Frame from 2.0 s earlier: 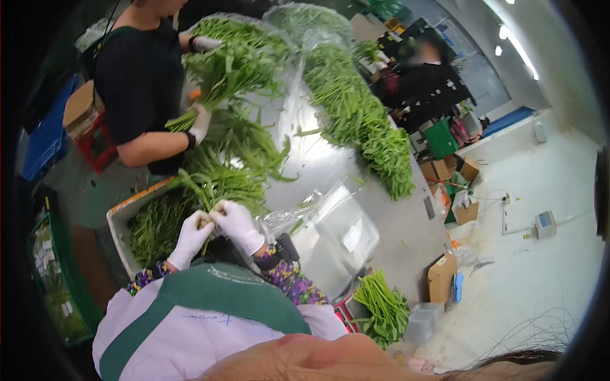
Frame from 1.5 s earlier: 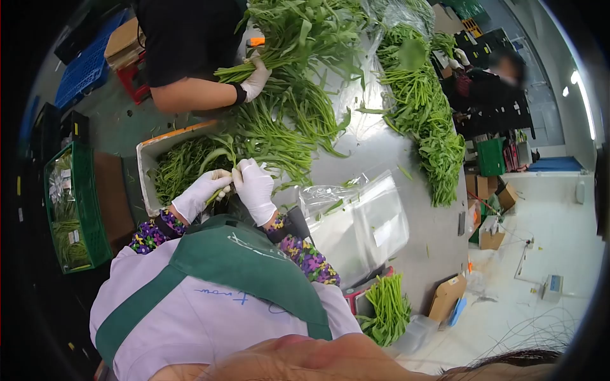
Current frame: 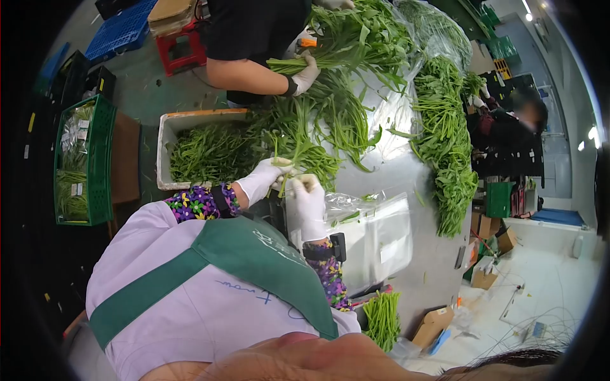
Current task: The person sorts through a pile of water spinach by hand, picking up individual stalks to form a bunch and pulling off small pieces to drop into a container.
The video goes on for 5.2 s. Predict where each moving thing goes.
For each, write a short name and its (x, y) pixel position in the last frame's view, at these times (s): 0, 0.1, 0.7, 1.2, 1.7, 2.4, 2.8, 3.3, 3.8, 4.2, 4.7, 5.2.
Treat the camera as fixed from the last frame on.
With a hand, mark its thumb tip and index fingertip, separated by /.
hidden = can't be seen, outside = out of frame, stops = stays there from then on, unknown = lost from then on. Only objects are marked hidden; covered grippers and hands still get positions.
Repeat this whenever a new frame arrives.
bunch of water spinach: (284, 164) (280, 161) (274, 163) (245, 140) (240, 151) (249, 162) (246, 157) (275, 169) (242, 132) (254, 135) (253, 143) (250, 151)
left hand: (291, 167)/(292, 165) (283, 168)/(285, 167) (276, 166)/(285, 165) (245, 148)/(254, 157) (246, 151)/(250, 150) (259, 163)/(268, 166) (258, 158)/(265, 159) (288, 163)/(295, 173) (261, 146)/(259, 150) (266, 147)/(269, 148) (263, 152)/(266, 158) (264, 155)/(266, 157)
right hand: (293, 178)/(295, 179) (298, 175)/(298, 176) (308, 167)/(311, 168) (319, 170)/(329, 159) (343, 173)/(345, 175) (320, 162)/(326, 163) (353, 163)/(351, 165) (312, 161)/(311, 159) (306, 158)/(305, 162) (303, 155)/(298, 156) (282, 169)/(282, 167) (336, 161)/(341, 164)

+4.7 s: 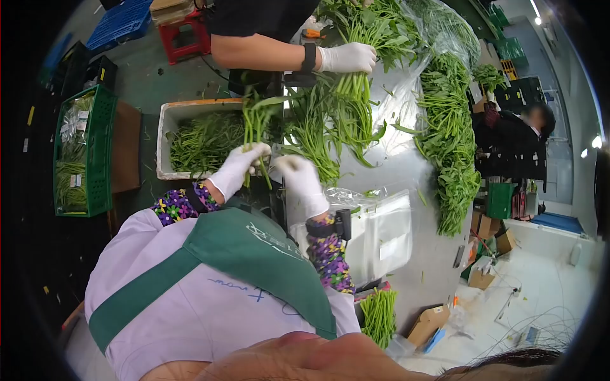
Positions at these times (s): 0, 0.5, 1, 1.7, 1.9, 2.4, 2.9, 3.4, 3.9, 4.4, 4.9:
bunch of water spinach: (254, 135) (250, 144) (265, 133) (202, 144) (208, 146) (266, 141) (252, 142) (240, 146) (237, 148) (260, 149) (281, 147)
left hand: (263, 145)/(267, 151) (264, 148)/(267, 150) (281, 153)/(280, 157) (212, 145)/(219, 147) (218, 147)/(225, 150) (285, 158)/(287, 159) (259, 149)/(267, 158) (250, 152)/(255, 162) (249, 145)/(259, 146) (276, 158)/(281, 160) (296, 167)/(296, 168)
right hand: (283, 163)/(283, 161) (338, 155)/(344, 159) (291, 168)/(295, 169) (271, 161)/(274, 158) (316, 166)/(322, 167) (296, 168)/(296, 168) (280, 151)/(274, 158) (281, 161)/(290, 159) (333, 162)/(338, 163) (338, 173)/(343, 168) (287, 177)/(292, 176)

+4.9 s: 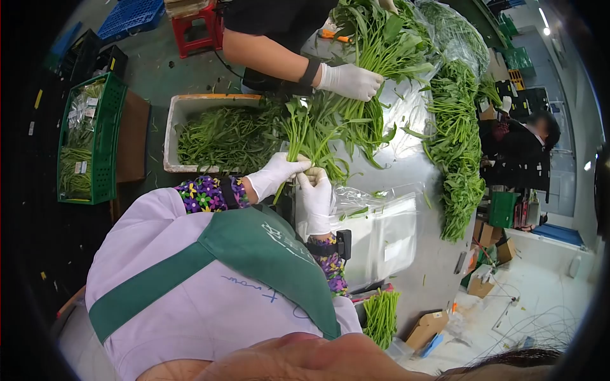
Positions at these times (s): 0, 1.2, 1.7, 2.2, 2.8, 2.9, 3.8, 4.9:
bunch of water spinach: (295, 143) (277, 131) (239, 123) (252, 131) (261, 139) (260, 138) (289, 147) (289, 138)
left hand: (310, 163)/(309, 164) (290, 156)/(291, 156) (248, 120)/(255, 120) (260, 137)/(269, 132) (271, 143)/(276, 144) (270, 144)/(277, 143) (307, 158)/(308, 158) (304, 145)/(308, 149)
right hand: (299, 173)/(305, 172) (301, 151)/(300, 152) (270, 169)/(276, 165) (316, 168)/(320, 165) (358, 177)/(358, 175) (360, 179)/(360, 178) (358, 182)/(357, 182) (348, 176)/(348, 174)

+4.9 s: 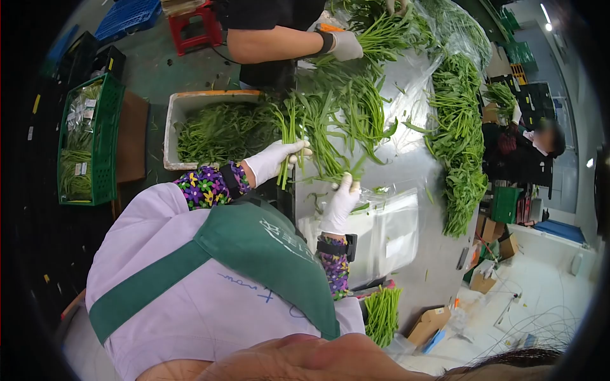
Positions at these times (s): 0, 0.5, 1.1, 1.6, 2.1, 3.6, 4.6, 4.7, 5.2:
bunch of water spinach: (288, 135) (277, 125) (280, 128) (277, 129) (247, 103) (247, 110) (283, 120) (283, 123) (269, 119)
left hand: (303, 142)/(307, 145) (291, 137)/(295, 138) (292, 137)/(300, 141) (284, 133)/(293, 139) (258, 110)/(268, 115) (256, 117)/(260, 119) (299, 143)/(299, 138) (298, 143)/(297, 140) (287, 128)/(284, 131)
right hand: (348, 173)/(347, 171) (297, 155)/(300, 153) (289, 163)/(287, 167) (317, 167)/(320, 170) (326, 168)/(327, 169) (319, 165)/(322, 173) (293, 173)/(293, 178) (294, 172)/(294, 177) (325, 153)/(309, 156)

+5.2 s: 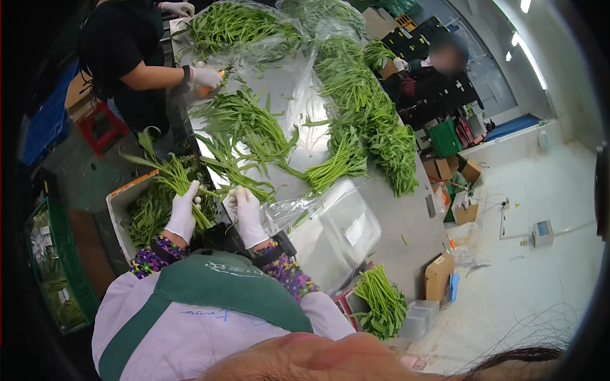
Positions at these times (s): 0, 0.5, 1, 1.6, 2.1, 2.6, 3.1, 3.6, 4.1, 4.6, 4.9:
bunch of water spinach: (180, 183) (187, 184) (173, 176) (172, 177) (173, 178) (170, 183) (180, 180) (193, 167) (183, 175) (158, 174) (147, 171)
left hand: (197, 183)/(196, 186) (201, 191)/(208, 192) (189, 180)/(193, 183) (187, 183)/(190, 186) (183, 180)/(192, 182) (177, 181)/(186, 186) (197, 183)/(201, 184) (211, 171)/(213, 173) (200, 178)/(202, 181) (175, 178)/(182, 178) (166, 173)/(171, 176)
right hand: (237, 187)/(226, 197) (209, 194)/(204, 199) (215, 192)/(211, 197) (208, 189)/(208, 191) (204, 195)/(207, 194) (262, 191)/(265, 187) (270, 189)/(269, 187) (243, 203)/(238, 192) (217, 177)/(216, 180) (209, 181)/(207, 186) (222, 169)/(220, 173)

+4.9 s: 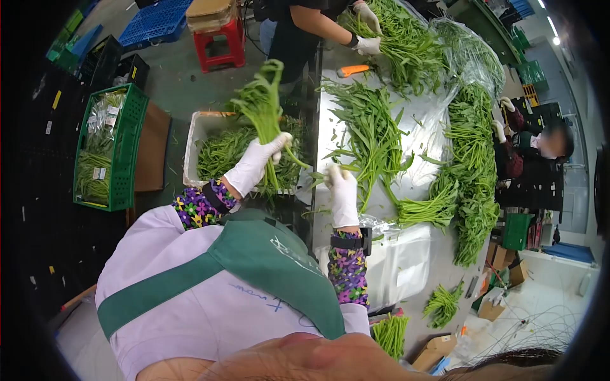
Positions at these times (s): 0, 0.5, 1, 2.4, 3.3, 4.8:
bunch of water spinach: (266, 122) (274, 135) (285, 147) (272, 133) (280, 138) (291, 157)
left hand: (286, 136)/(288, 140) (293, 151)/(291, 154) (294, 149)/(296, 153) (288, 147)/(290, 146) (292, 151)/(296, 150) (306, 170)/(304, 174)
right hand: (341, 162)/(336, 165) (304, 167)/(302, 172) (331, 197)/(337, 205) (331, 172)/(338, 169) (299, 173)/(295, 174) (325, 195)/(332, 201)

